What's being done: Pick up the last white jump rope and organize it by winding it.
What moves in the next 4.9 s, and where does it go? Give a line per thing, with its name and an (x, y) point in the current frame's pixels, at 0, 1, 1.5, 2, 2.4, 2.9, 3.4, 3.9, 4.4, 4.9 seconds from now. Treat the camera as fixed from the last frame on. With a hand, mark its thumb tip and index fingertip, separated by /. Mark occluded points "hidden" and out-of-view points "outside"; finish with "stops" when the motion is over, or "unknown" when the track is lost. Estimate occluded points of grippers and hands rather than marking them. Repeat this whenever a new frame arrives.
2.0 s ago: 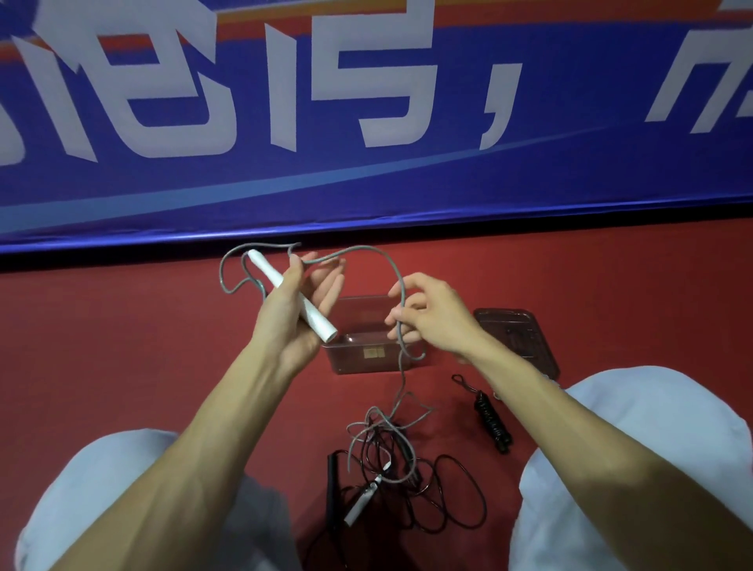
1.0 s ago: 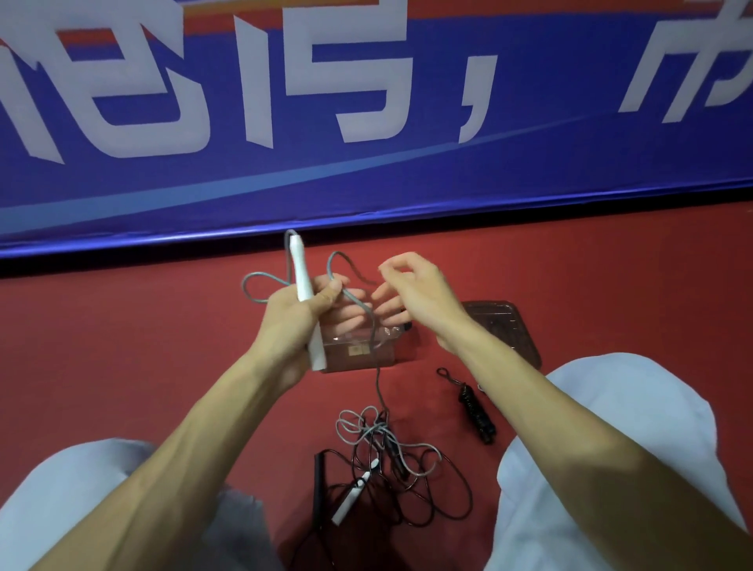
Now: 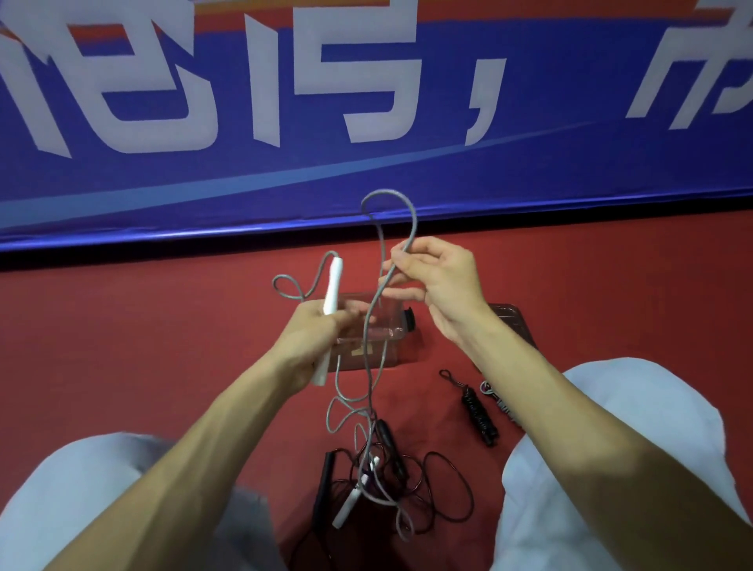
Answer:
white-handled jump rope with gray cord: (332, 318) (293, 315) (330, 324) (361, 329) (356, 332) (333, 332) (312, 342) (365, 336) (334, 330) (290, 320)
left hand: (355, 316)/(373, 313) (295, 250)/(304, 250) (358, 300)/(370, 308) (376, 318)/(371, 328) (368, 317)/(367, 321) (334, 275)/(335, 282) (320, 282)/(334, 285) (381, 311)/(390, 321) (327, 270)/(335, 279) (272, 237)/(283, 244)
right hand: (393, 257)/(393, 256) (365, 335)/(345, 337) (384, 274)/(377, 268) (406, 242)/(400, 251) (368, 307)/(385, 327) (375, 327)/(369, 334) (372, 301)/(370, 296) (410, 250)/(406, 255) (384, 325)/(380, 325) (393, 343)/(400, 333)

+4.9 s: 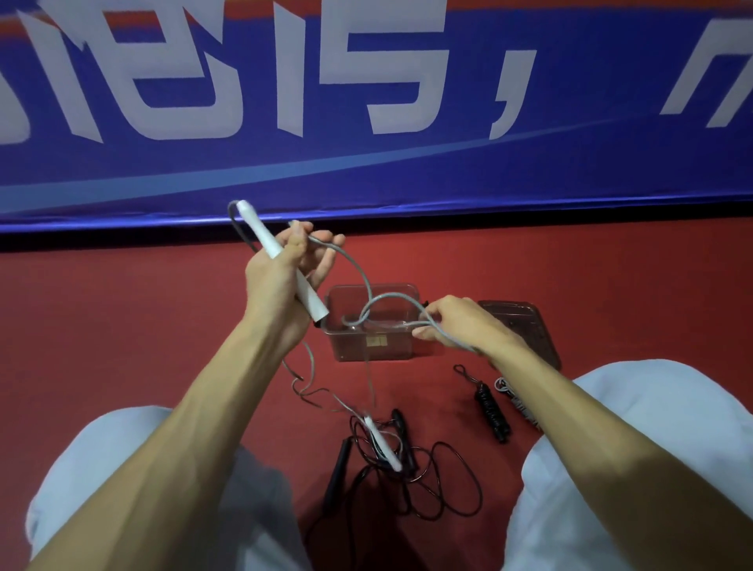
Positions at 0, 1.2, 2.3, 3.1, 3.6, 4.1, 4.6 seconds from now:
white-handled jump rope with gray cord: (315, 306) (396, 317) (401, 320) (404, 320) (382, 315) (370, 322) (390, 338)
left hand: (303, 223)/(313, 231) (397, 306)/(400, 316) (377, 309)/(406, 302) (406, 309)/(404, 320) (379, 273)/(381, 284) (385, 291)/(376, 298) (402, 314)/(391, 323)
right hand: (413, 333)/(421, 324) (431, 260)/(431, 269) (430, 255)/(419, 267) (441, 245)/(428, 250) (411, 268)/(419, 289) (416, 284)/(410, 293) (403, 284)/(410, 285)

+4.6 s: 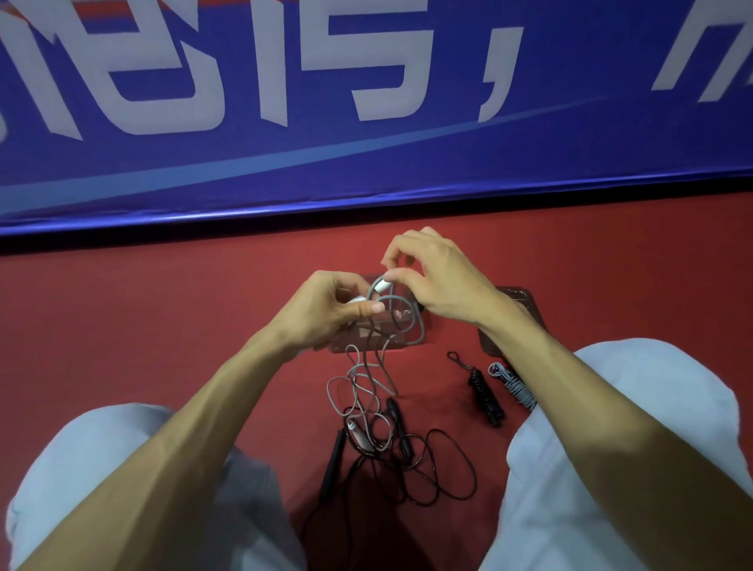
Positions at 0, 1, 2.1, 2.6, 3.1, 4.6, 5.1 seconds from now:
white-handled jump rope with gray cord: (372, 327) (368, 332) (360, 331) (382, 343) (393, 344) (372, 310) (366, 303)
left hand: (383, 303)/(372, 312) (376, 311)/(363, 318) (369, 305)/(359, 318) (378, 327)/(369, 335) (371, 342)/(368, 338) (390, 314)/(373, 317) (387, 309)/(382, 309)
right hand: (384, 272)/(391, 274) (381, 321)/(392, 312) (389, 294)/(374, 277) (370, 276)/(363, 284) (431, 196)/(415, 207) (379, 255)/(368, 289) (371, 267)/(402, 299)

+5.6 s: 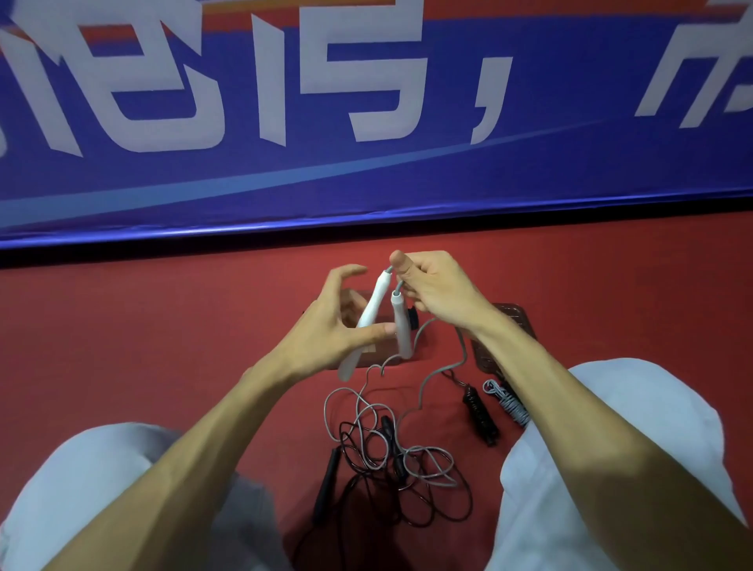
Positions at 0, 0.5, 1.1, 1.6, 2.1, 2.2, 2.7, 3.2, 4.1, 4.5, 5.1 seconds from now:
white-handled jump rope with gray cord: (376, 320) (375, 332) (366, 312) (364, 296) (315, 270) (305, 268) (262, 273) (257, 279) (395, 314) (330, 270) (357, 314)
left hand: (399, 327)/(377, 273) (399, 319)/(397, 345) (383, 323)/(353, 331) (379, 299)/(351, 321) (335, 255)/(326, 289) (326, 250)/(333, 281) (255, 244)/(281, 270) (252, 247)/(264, 266) (390, 309)/(380, 356) (320, 258)/(337, 275) (331, 305)/(322, 340)
right hand: (388, 245)/(403, 288) (395, 238)/(401, 279) (382, 265)/(397, 292) (411, 231)/(428, 274) (368, 272)/(384, 306) (358, 282)/(373, 313) (344, 356)/(376, 368) (371, 333)/(389, 353) (397, 276)/(405, 276) (365, 309)/(360, 312) (373, 332)/(355, 326)

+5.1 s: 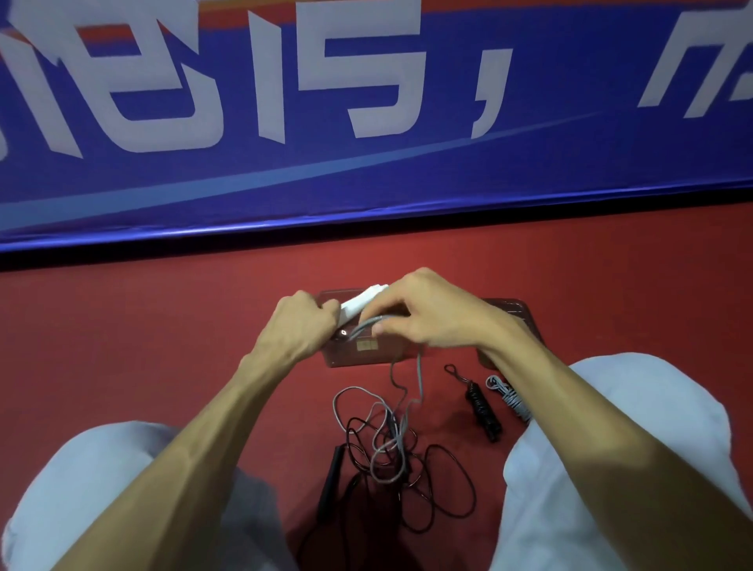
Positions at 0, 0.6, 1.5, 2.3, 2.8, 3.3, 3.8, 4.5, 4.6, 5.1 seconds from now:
white-handled jump rope with gray cord: (356, 311) (379, 335) (373, 265) (378, 340) (399, 372) (372, 272) (352, 271) (391, 351) (394, 353) (374, 277)
left hand: (330, 303)/(322, 337) (362, 296)/(337, 339) (362, 280)/(371, 270) (353, 359)/(357, 342) (396, 400)/(383, 381) (364, 292)/(362, 242) (346, 287)/(346, 287) (368, 383)/(362, 355) (393, 379)/(369, 360) (363, 274)/(366, 240)
right hand: (372, 329)/(355, 323) (372, 304)/(376, 313) (413, 252)/(392, 281) (415, 323)/(378, 332) (376, 325)/(398, 314) (397, 279)/(388, 275) (404, 352)/(407, 358) (371, 317)/(395, 300) (371, 321)/(406, 302) (391, 281)/(381, 285)

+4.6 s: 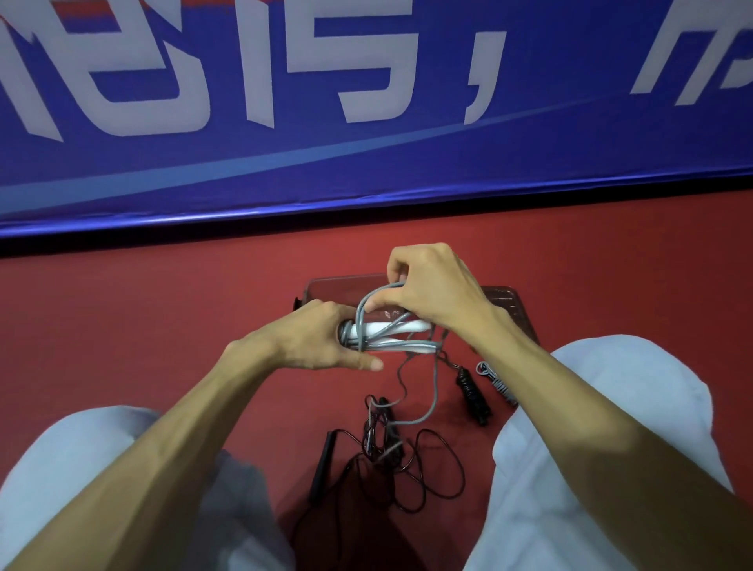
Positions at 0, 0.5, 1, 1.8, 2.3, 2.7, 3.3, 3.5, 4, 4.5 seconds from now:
white-handled jump rope with gray cord: (384, 337) (363, 260) (333, 253) (375, 345) (378, 341) (352, 260) (328, 267) (350, 313) (373, 333) (335, 253)
left hand: (382, 362)/(359, 344) (351, 257)/(354, 223) (338, 259)/(317, 265) (369, 372)/(355, 353) (352, 349)/(351, 354) (342, 263)/(354, 244) (330, 286)/(313, 272) (337, 331)/(335, 305) (375, 347)/(342, 344) (319, 249)/(342, 245)
right hand: (359, 304)/(395, 286) (380, 265)/(370, 269) (390, 331)/(393, 331) (364, 309)/(390, 291) (386, 311)/(382, 309) (361, 292)/(359, 297) (373, 301)/(377, 316) (363, 317)/(367, 324) (376, 300)/(372, 301) (374, 282)/(377, 276)

